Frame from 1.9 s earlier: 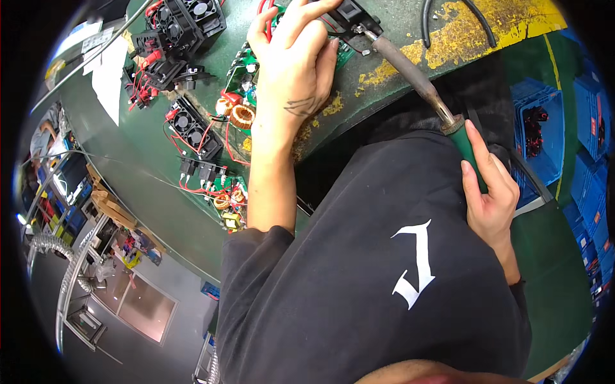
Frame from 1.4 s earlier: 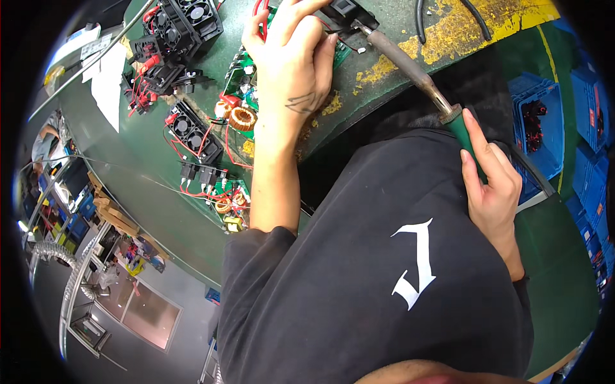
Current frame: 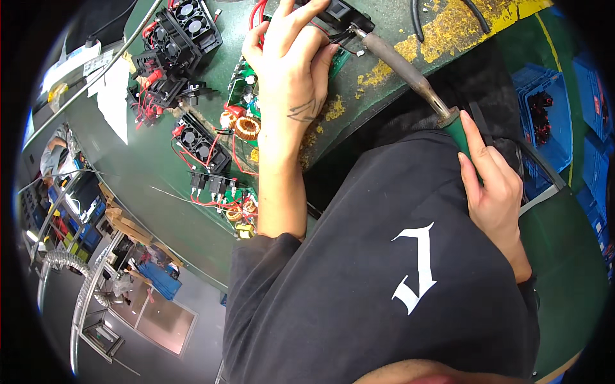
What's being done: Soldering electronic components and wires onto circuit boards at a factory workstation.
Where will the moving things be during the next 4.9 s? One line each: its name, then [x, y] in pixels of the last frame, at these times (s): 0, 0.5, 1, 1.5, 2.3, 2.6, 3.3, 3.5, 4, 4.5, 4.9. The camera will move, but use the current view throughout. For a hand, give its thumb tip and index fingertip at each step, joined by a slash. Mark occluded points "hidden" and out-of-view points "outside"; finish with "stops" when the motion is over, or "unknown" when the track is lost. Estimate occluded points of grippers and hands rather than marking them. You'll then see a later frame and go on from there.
left hand: [343, 43]/[330, 42] [346, 36]/[335, 33] [349, 30]/[337, 22] [351, 36]/[336, 36] [354, 41]/[337, 36] [355, 36]/[332, 36] [351, 37]/[325, 41] [349, 37]/[325, 43] [352, 38]/[329, 42] [349, 42]/[330, 43] [347, 41]/[329, 43]

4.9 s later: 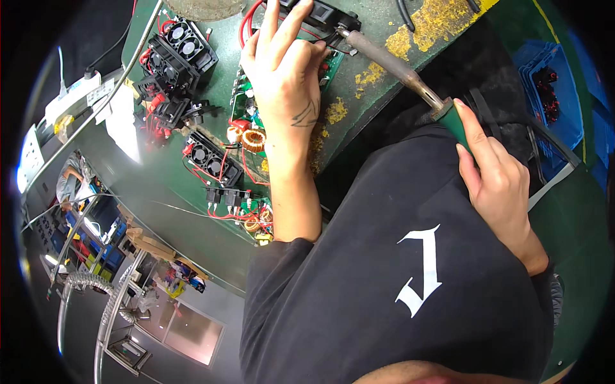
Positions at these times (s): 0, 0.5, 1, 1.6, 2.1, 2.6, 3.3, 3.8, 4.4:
green-handled soldering iron: [440, 108] [438, 107] [482, 116] [487, 85] [503, 82] [518, 75] [524, 24] hidden hidden
length of solder wire: [196, 214] [196, 214] [196, 214] [196, 214] [196, 214] [196, 214] [196, 214] [224, 221] [204, 180]
green circuit board with black fan panel: [286, 84] [285, 85] [285, 82] [285, 82] [288, 79] [292, 79] [275, 94] stops
left hand: [335, 44]/[318, 49] [323, 44]/[309, 53] [324, 45]/[317, 48] [318, 48]/[307, 56] [315, 48]/[307, 54] [313, 42]/[302, 44] [223, 142]/[213, 130] [264, 216]/[258, 213] [305, 136]/[293, 105]
right hand: [471, 150]/[460, 106] [459, 148]/[458, 103] [499, 154]/[502, 111] [504, 126]/[504, 89] [518, 120]/[522, 85] [532, 113]/[533, 78] [547, 70]/[542, 27] unknown

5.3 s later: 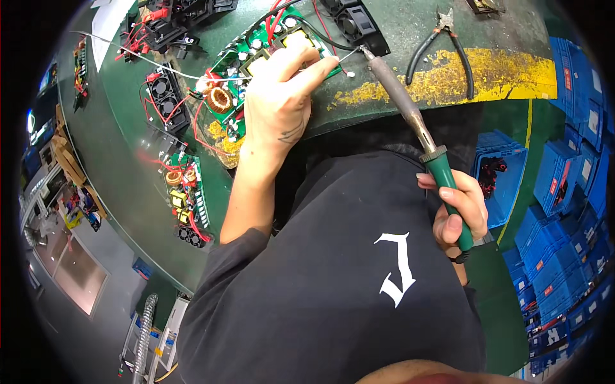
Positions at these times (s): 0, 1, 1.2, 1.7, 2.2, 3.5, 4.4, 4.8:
green-handled soldering iron: [432, 152] [433, 148] [435, 149] [432, 147] [457, 154] [475, 154] stops
length of solder wire: [197, 78] [207, 72] [210, 72] [208, 73] [192, 83] [171, 78] [177, 79] [166, 66]
left hand: [308, 76]/[331, 59] [317, 71]/[336, 56] [319, 70]/[336, 56] [317, 71]/[335, 56] [292, 92]/[299, 76] [300, 73]/[312, 61] [301, 87]/[312, 66] [289, 102]/[287, 92]
right hand: [455, 216]/[445, 184] [459, 213]/[446, 178] [460, 214]/[448, 180] [457, 214]/[446, 179] [480, 231]/[473, 188] [495, 230]/[492, 187] stops

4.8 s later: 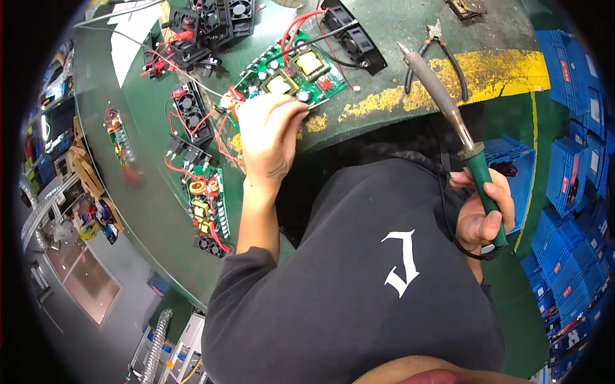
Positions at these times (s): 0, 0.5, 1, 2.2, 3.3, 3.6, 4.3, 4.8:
green-handled soldering iron: [470, 150] [471, 115] [463, 109] [458, 110] [478, 139] [468, 160] [439, 111] [401, 108]
length of solder wire: [197, 82] [210, 76] [213, 69] [212, 69] [219, 78] [217, 79] [215, 75] [214, 64]
left hand: [304, 116]/[302, 107] [315, 48]/[327, 32] [313, 52]/[327, 30] [320, 45]/[317, 24] [326, 77]/[323, 66] [330, 72]/[325, 62] [327, 75]/[325, 62] [337, 76]/[333, 67]
right hand: [498, 218]/[490, 178] [521, 184]/[500, 140] [521, 168]/[492, 130] [516, 171]/[489, 132] [522, 206]/[504, 164] [508, 221]/[490, 184] [452, 169]/[443, 143] [401, 155]/[393, 143]

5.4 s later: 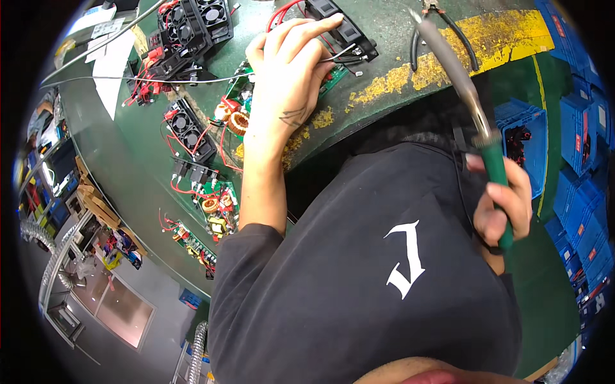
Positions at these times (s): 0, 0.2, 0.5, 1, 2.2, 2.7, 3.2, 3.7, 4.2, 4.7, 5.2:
green-handled soldering iron: [485, 136] [464, 170] [438, 161] [424, 145] [420, 145] [427, 149] [422, 144] [428, 152] [492, 140] [523, 124] [519, 121]
left hand: [327, 67]/[322, 61] [323, 68]/[322, 62] [322, 65]/[321, 61] [322, 64]/[321, 61] [335, 65]/[330, 58] [338, 64]/[332, 57] [332, 64]/[330, 52] stops
right hand: [495, 222]/[490, 182] [486, 243]/[479, 216] [461, 230]/[453, 204] [428, 220]/[433, 185] [420, 220]/[428, 187] [424, 226]/[434, 193] [425, 223]/[432, 186] [433, 232]/[438, 194] [511, 215]/[500, 185] [535, 190]/[531, 162] [535, 187]/[530, 157]

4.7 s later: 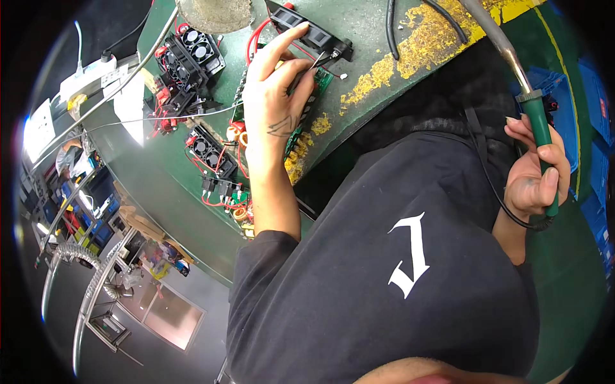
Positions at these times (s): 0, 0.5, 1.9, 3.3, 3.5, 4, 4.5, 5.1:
green-handled soldering iron: [528, 94] [523, 91] [540, 80] outside outside [401, 3] outside [549, 31]
length of solder wire: [197, 115] [199, 115] [180, 129] stops
green circuit board with fans and loose red wires: hidden hidden hidden [340, 302] [336, 300] [301, 313] [304, 268] [312, 365]
left hand: [311, 72]/[308, 62] [310, 73]/[308, 63] [274, 127]/[273, 131] [323, 298]/[330, 299] [326, 299]/[331, 300] [301, 325]/[299, 321] [322, 249]/[316, 259] [297, 339]/[286, 324]
right hand: [552, 171]/[543, 138] [552, 167]/[541, 132] [570, 146]/[557, 117] [554, 40]/outside [544, 53]/[490, 14] [538, 49]/[476, 11] unknown

